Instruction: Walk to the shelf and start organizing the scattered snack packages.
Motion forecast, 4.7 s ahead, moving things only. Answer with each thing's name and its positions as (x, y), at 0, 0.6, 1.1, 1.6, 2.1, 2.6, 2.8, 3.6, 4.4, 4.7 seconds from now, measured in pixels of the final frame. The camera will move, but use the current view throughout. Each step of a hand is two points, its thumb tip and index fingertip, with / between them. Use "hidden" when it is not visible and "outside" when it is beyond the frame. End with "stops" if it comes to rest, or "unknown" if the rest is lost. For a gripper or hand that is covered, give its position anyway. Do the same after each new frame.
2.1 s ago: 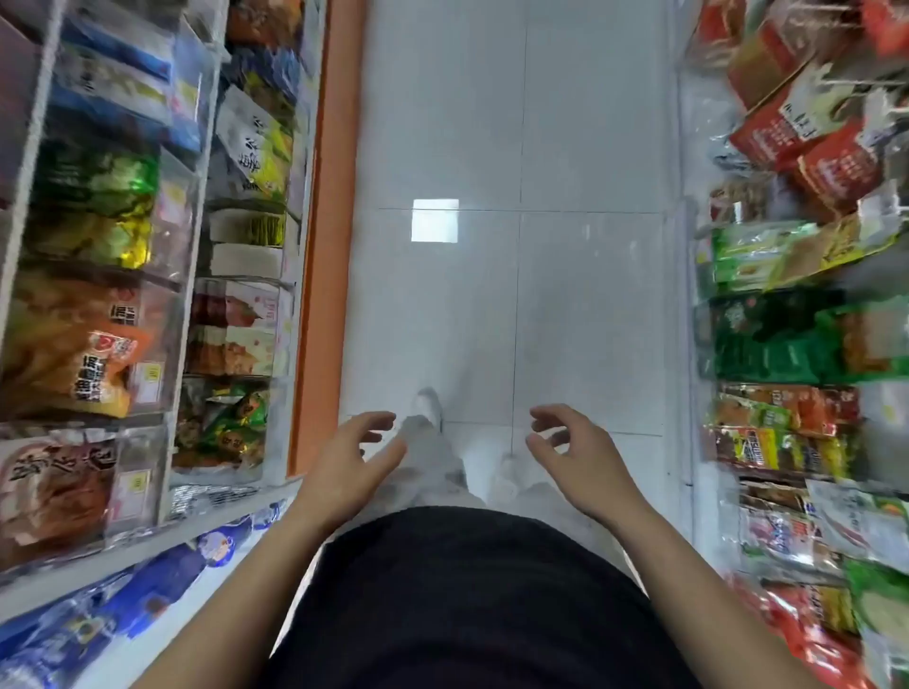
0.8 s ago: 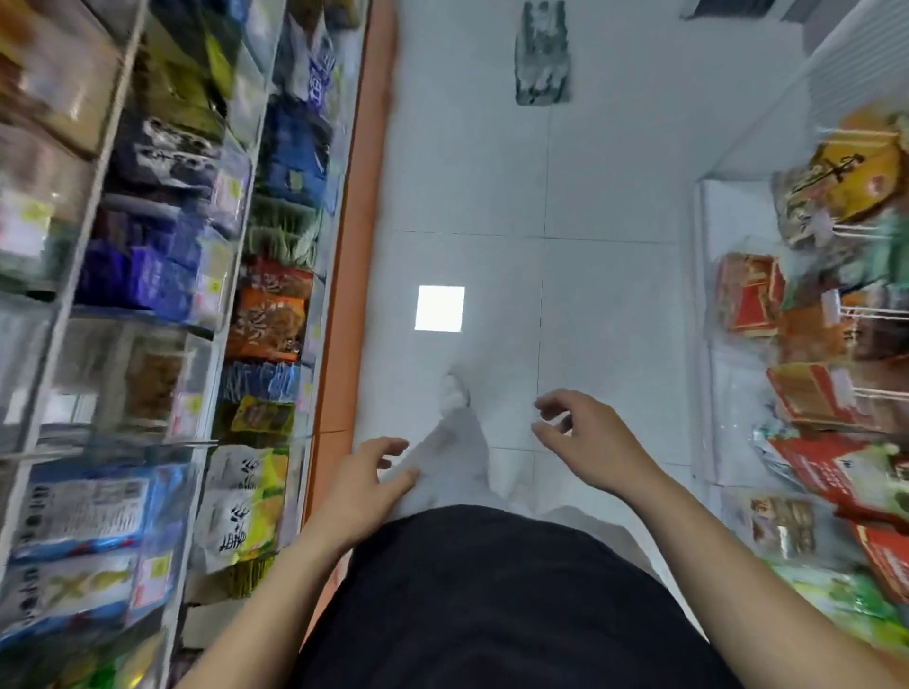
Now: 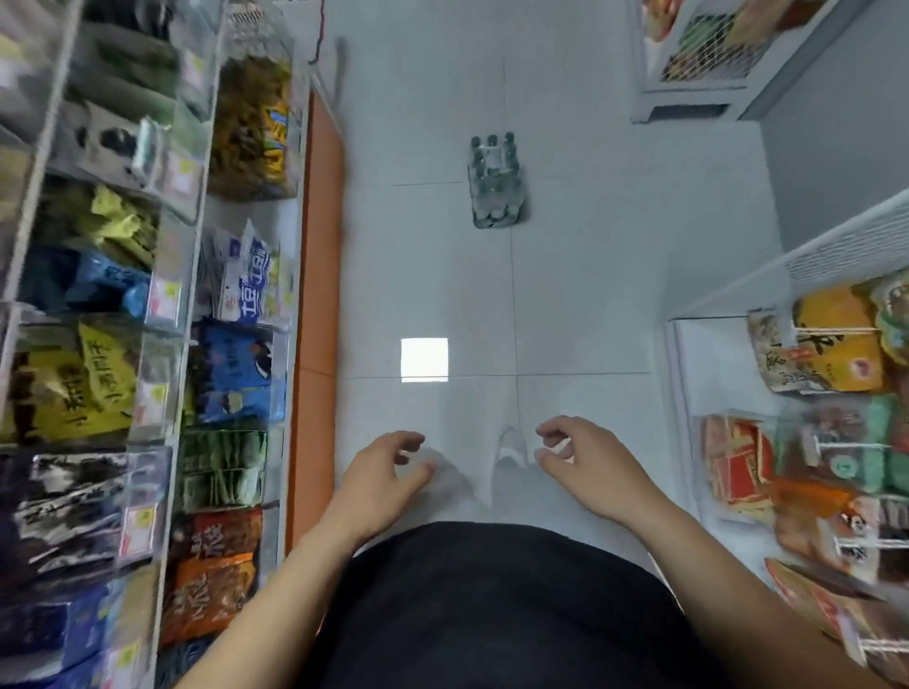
left hand: (432, 459)/(425, 434) (401, 167)/(399, 168) (407, 9)/(405, 18) outside outside (271, 100)/(265, 109) (272, 139)/(263, 145) (288, 123)/(281, 134) (265, 141)/(258, 146) (266, 146)/(251, 146)
right hand: (539, 449)/(535, 431) (506, 182)/(508, 181) (487, 1)/(484, 8) outside outside (275, 73)/(264, 79) (275, 120)/(264, 124) (260, 119)/(237, 110) (263, 118)/(253, 123) (259, 110)/(252, 111)

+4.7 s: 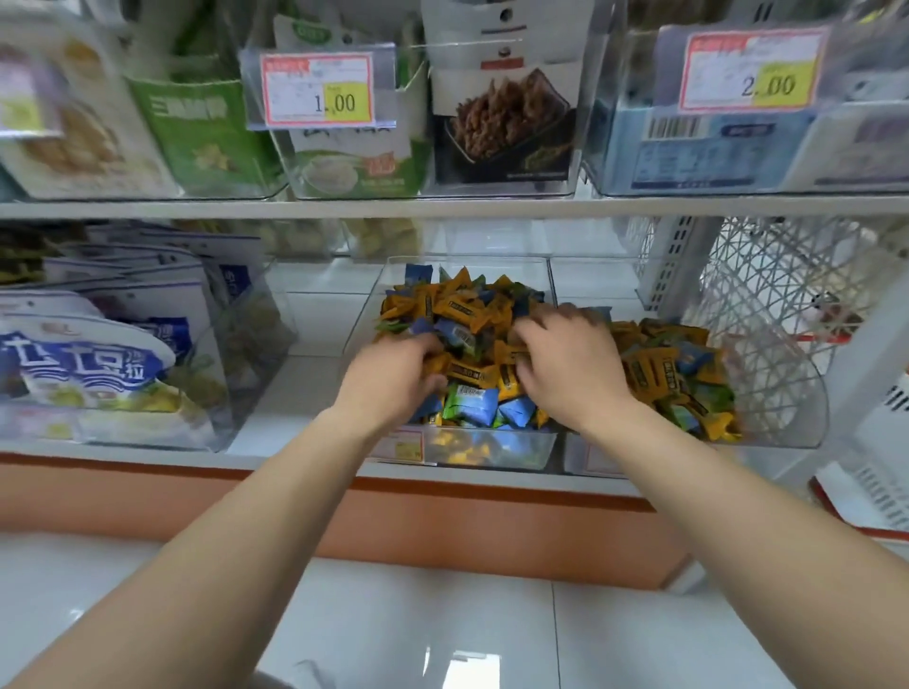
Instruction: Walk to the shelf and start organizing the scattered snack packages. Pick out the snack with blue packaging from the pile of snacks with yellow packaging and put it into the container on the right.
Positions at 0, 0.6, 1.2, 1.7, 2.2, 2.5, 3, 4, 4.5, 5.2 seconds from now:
blue and green snack packet: (517, 412) (463, 409) (475, 363) (486, 344) (492, 339) (580, 321) (627, 404) hidden hidden hidden
blue and green snack packet: (472, 405) (420, 394) (434, 337) (452, 315) (454, 314) (514, 313) hidden hidden hidden hidden
blue and green snack packet: hidden hidden hidden hidden hidden hidden hidden (481, 421) (462, 383) (477, 343)
left hand: (444, 377)/(438, 348) (433, 406)/(433, 375) (438, 330)/(431, 328) (470, 295)/(454, 295) (476, 319)/(472, 304) (522, 314)/(508, 301) (590, 340)/(587, 311) (483, 446)/(484, 409) (471, 391)/(466, 373) (495, 336)/(480, 315)
right hand: (522, 354)/(517, 341) (459, 406)/(460, 384) (476, 350)/(476, 337) (483, 321)/(492, 315) (470, 352)/(478, 297) (568, 332)/(569, 293) (673, 381)/(656, 381) (513, 430)/(499, 427) (506, 425)/(504, 418) (507, 332)/(494, 324)

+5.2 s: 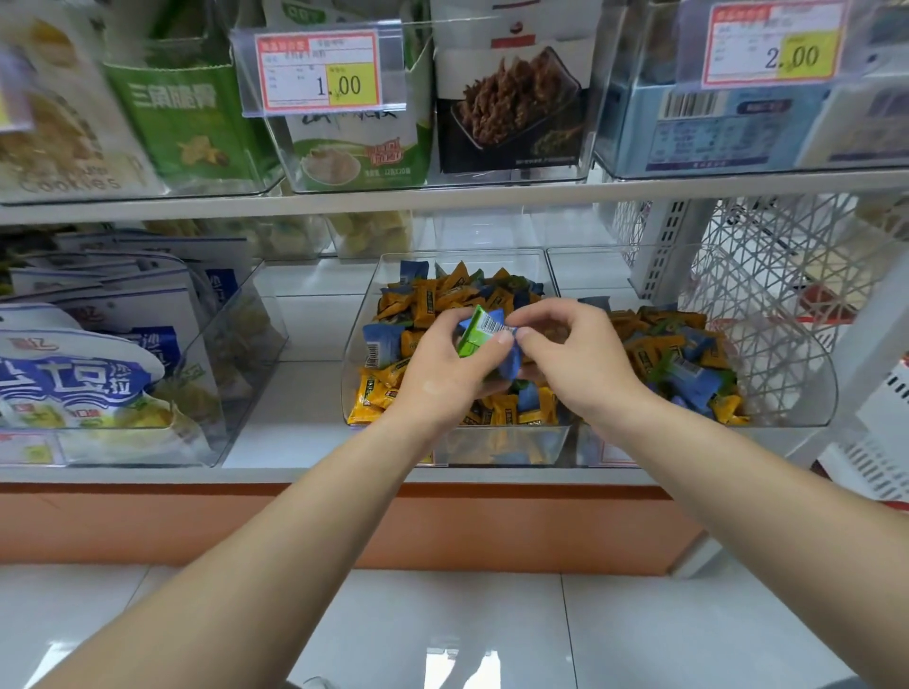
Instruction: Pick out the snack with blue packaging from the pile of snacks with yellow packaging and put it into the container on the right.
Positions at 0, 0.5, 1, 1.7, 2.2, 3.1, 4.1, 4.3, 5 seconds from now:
blue and green snack packet: (487, 338) (524, 306) (630, 365) hidden hidden hidden hidden hidden hidden
blue and green snack packet: hidden hidden hidden (473, 385) (474, 383) (450, 332) hidden hidden hidden
blue and green snack packet: hidden hidden hidden (528, 402) (521, 403) (569, 301) hidden hidden hidden
blue and green snack packet: hidden hidden hidden hidden hidden hidden (431, 356) (454, 380) (511, 408)
blue and green snack packet: hidden hidden hidden hidden hidden hidden (484, 329) (502, 321) (514, 337)
left hand: (506, 329)/(487, 309) (527, 311)/(515, 295) (516, 383)/(516, 352) (476, 382)/(476, 358) (480, 377)/(474, 356) (446, 326)/(451, 315) (409, 313)/(411, 301) (440, 347)/(455, 345) (503, 408)/(484, 357)
right hand: (517, 325)/(504, 318) (539, 308)/(540, 284) (637, 343)/(643, 318) (530, 398)/(501, 381) (519, 396)/(516, 388) (559, 296)/(554, 272) (465, 342)/(467, 328) (497, 321)/(499, 302) (512, 338)/(502, 314)

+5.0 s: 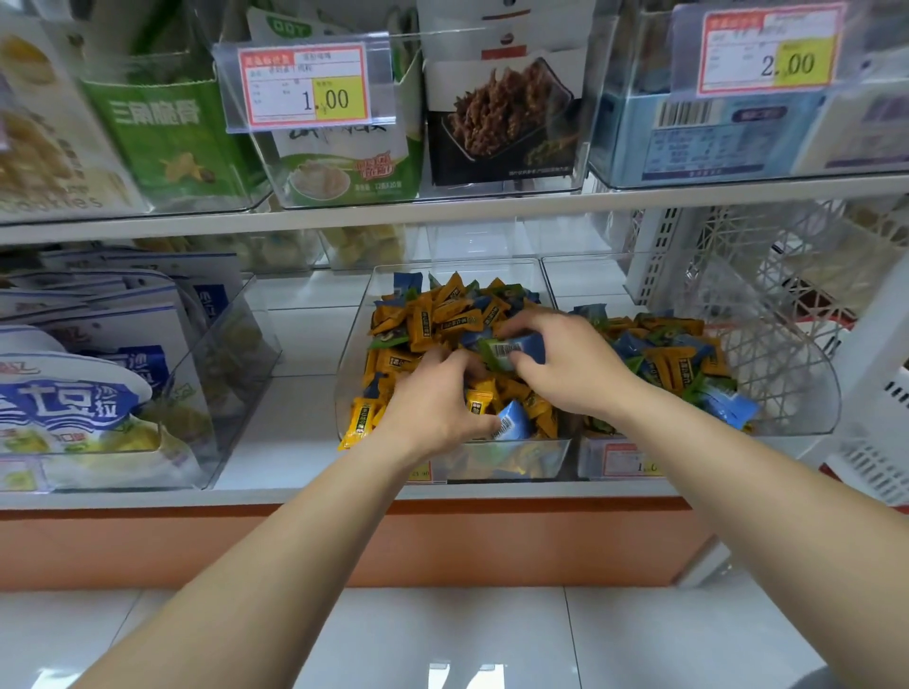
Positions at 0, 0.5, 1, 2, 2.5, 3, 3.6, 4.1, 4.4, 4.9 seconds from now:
blue and green snack packet: (510, 422) (468, 408) (457, 409) (530, 352) hidden hidden hidden hidden hidden hidden
blue and green snack packet: (511, 349) (514, 401) (516, 391) (552, 300) (615, 384) hidden hidden hidden hidden hidden
blue and green snack packet: hidden hidden hidden hidden (473, 345) (479, 339) (404, 315) (300, 332) (296, 342) (301, 343)
blue and green snack packet: hidden hidden hidden hidden hidden (498, 295) (474, 325) hidden hidden hidden
blue and green snack packet: hidden hidden hidden hidden hidden hidden hidden hidden (398, 340) (393, 320)
left hand: (501, 422)/(480, 370) (485, 428)/(466, 394) (469, 428)/(468, 396) (520, 328)/(519, 306) (486, 344)/(481, 317) (495, 348)/(486, 319) (428, 308)/(428, 293) (325, 336)/(310, 315) (321, 346)/(302, 323) (320, 345)/(303, 323)
right hand: (509, 350)/(498, 326) (512, 402)/(489, 369) (502, 418)/(511, 390) (515, 314)/(521, 303) (579, 334)/(615, 309) (511, 308)/(503, 305) (491, 290)/(487, 285) (383, 339)/(367, 315) (419, 351)/(430, 317) (390, 316)/(383, 298)

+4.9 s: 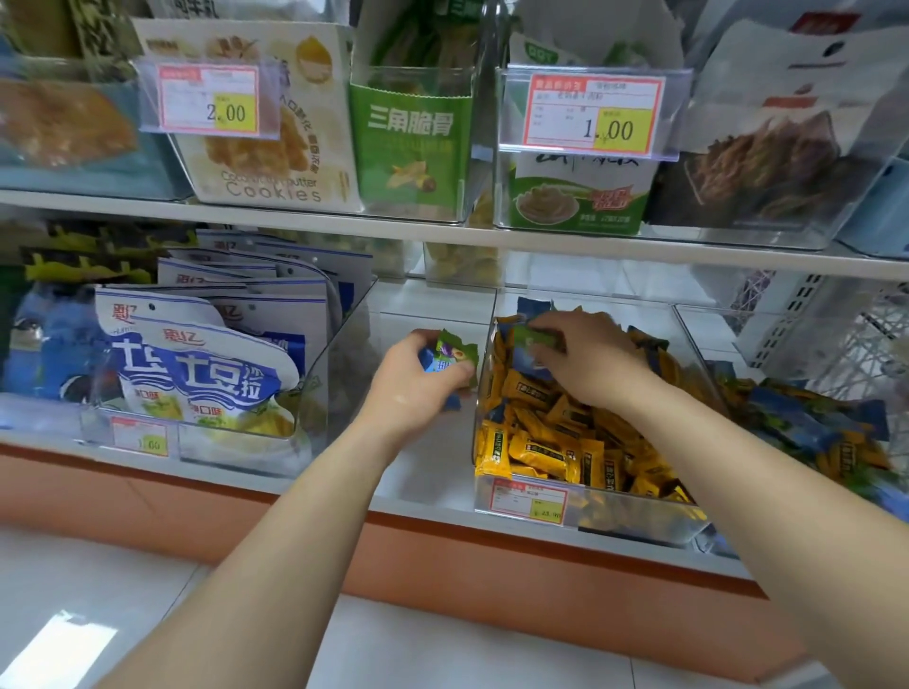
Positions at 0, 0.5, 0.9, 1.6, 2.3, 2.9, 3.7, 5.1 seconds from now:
blue and green snack packet: (447, 357) (455, 370) (425, 371) (448, 362) (699, 362) (801, 388) hidden hidden
blue and green snack packet: (530, 347) (473, 343) hidden hidden hidden hidden hidden hidden
blue and green snack packet: hidden hidden hidden hidden (747, 347) (842, 413) hidden hidden
blue and green snack packet: (534, 308) (534, 308) (534, 308) (534, 308) (534, 308) (534, 308) (534, 308) (764, 371)
left hand: (470, 362)/(449, 336) (458, 321)/(467, 329) (451, 372)/(433, 346) (476, 363)/(457, 340) (741, 360)/(719, 338) (845, 394)/(800, 370) (589, 396)/(570, 375) (691, 356)/(689, 354)
right hand: (532, 343)/(522, 322) (471, 345)/(473, 334) (500, 399)/(490, 394) (502, 395)/(500, 397) (741, 358)/(752, 342) (831, 409)/(817, 395) (601, 418)/(582, 368) (814, 380)/(812, 344)

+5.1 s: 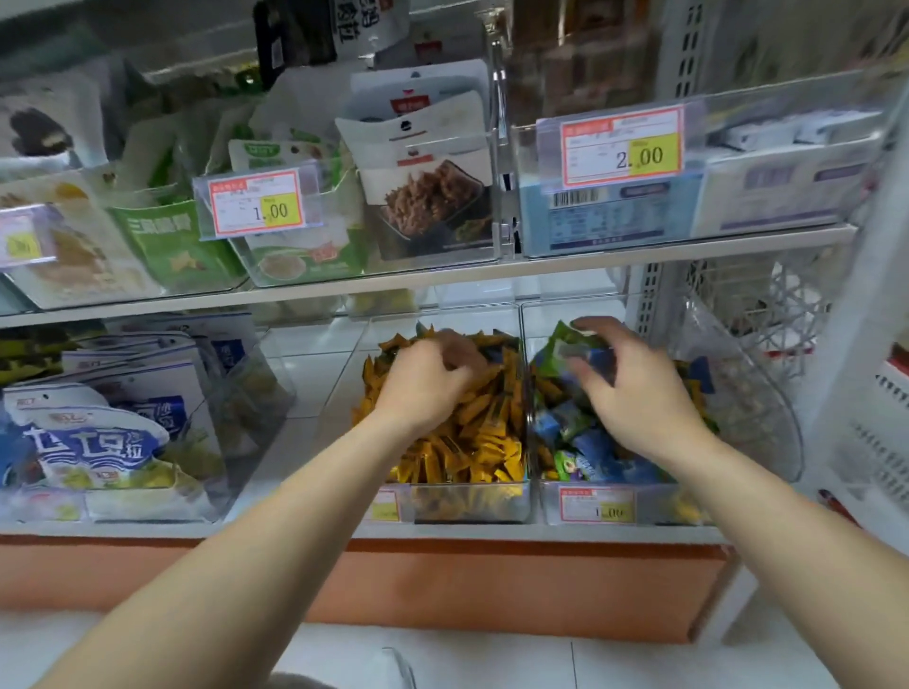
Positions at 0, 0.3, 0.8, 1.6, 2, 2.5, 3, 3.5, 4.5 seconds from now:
blue and green snack packet: (575, 352) (597, 370) hidden hidden hidden hidden hidden hidden hidden
blue and green snack packet: hidden (455, 353) (503, 334) hidden hidden hidden hidden hidden hidden
blue and green snack packet: hidden hidden hidden (498, 347) (500, 364) (500, 361) (480, 338) (475, 326) (564, 384)
left hand: (478, 356)/(478, 354) (464, 362)/(463, 340) (501, 347)/(489, 332) (437, 378)/(429, 371) (509, 349)/(508, 340) (508, 383)/(500, 354) (487, 351)/(476, 339) (489, 339)/(482, 322) (503, 350)/(507, 346)
right hand: (570, 358)/(570, 327) (594, 365)/(596, 341) (520, 328)/(516, 302) (499, 395)/(488, 379) (492, 419)/(490, 410) (498, 412)/(489, 411) (496, 413)/(488, 391) (505, 311)/(521, 281) (561, 329)/(566, 303)

